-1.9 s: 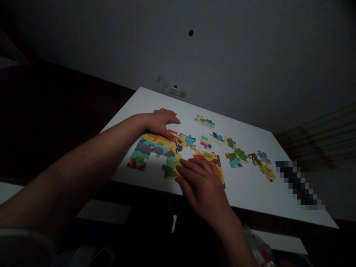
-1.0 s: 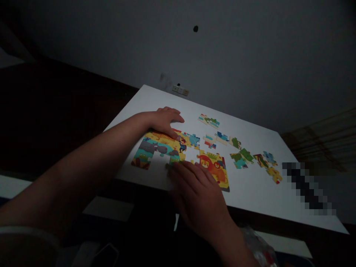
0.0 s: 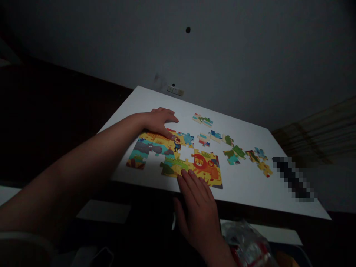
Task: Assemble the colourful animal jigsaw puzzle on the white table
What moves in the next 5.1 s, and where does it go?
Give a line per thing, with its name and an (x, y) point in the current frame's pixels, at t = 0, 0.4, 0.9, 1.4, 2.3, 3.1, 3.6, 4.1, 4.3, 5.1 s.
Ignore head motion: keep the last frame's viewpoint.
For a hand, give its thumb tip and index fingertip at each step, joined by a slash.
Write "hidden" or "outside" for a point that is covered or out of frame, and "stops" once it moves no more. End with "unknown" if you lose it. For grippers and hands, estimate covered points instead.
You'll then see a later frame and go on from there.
cream, teal and red striped puzzle piece: (204, 140) (204, 140) (204, 140) (203, 139) (199, 141) (197, 142) (197, 141) (199, 134) (195, 132) (182, 125)
left hand: (173, 141)/(177, 123) (175, 128)/(173, 119) (166, 116)/(166, 113) stops
right hand: (180, 199)/(173, 176) (225, 164)/(214, 155) (209, 130)/(204, 132) (204, 144)/(201, 136) (201, 137)/(196, 135) (198, 139)/(194, 135) (197, 145)/(195, 138) (202, 137)/(197, 127) unknown

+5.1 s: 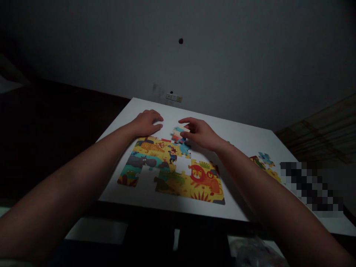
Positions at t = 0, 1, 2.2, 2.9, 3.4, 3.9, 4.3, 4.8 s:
cream, teal and red striped puzzle piece: (179, 134) (171, 137) stops
blue elephant puzzle piece: hidden (213, 141) (214, 141) (199, 138) (185, 138) (182, 139) stops
right hand: (179, 136)/(177, 125) (176, 139)/(171, 138) (211, 146)/(209, 138) (196, 134)/(197, 132) (188, 137)/(190, 133) (186, 138)/(183, 134) (184, 142)/(176, 139) (181, 146)/(173, 139)

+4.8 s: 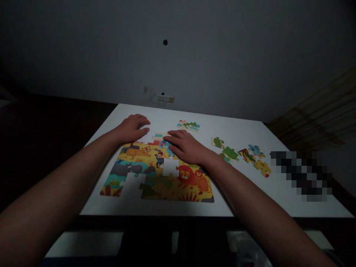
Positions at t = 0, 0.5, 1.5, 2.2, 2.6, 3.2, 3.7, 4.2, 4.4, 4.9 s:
green foliage puzzle piece with teal stripe: (193, 126) (193, 126) (193, 126) (193, 126) (191, 128) (186, 130) (181, 134) (180, 135) stops
right hand: (169, 148)/(160, 142) (168, 146)/(159, 139) (166, 151)/(162, 135) (177, 140)/(173, 131) (191, 131)/(189, 126) (186, 133)/(187, 119) (180, 138)/(182, 137) (179, 139)/(181, 138) stops

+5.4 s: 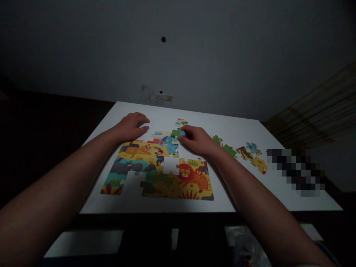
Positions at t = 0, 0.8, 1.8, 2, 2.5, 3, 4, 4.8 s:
green foliage puzzle piece with teal stripe: (178, 135) (177, 134) (178, 135) (178, 135) (183, 129) (179, 132) (178, 135) (176, 137)
right hand: (177, 138)/(179, 137) (177, 138)/(179, 138) (178, 138)/(179, 138) (178, 137)/(179, 137) (182, 129)/(182, 124) (180, 132)/(180, 128) (179, 133)/(179, 130) (178, 136)/(177, 132)

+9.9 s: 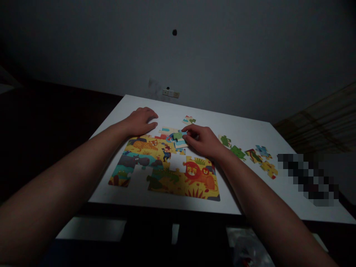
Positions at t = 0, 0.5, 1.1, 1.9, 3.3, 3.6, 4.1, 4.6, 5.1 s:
green foliage puzzle piece with teal stripe: (180, 139) (180, 139) (180, 139) (180, 139) (180, 140) (181, 139) (191, 135) (181, 156) (179, 160)
right hand: (183, 137)/(180, 134) (183, 137)/(180, 134) (183, 137)/(180, 134) (183, 139)/(180, 134) (183, 138)/(180, 134) (184, 137)/(181, 134) (192, 132)/(192, 130) (183, 155)/(186, 150) (181, 163)/(184, 154)

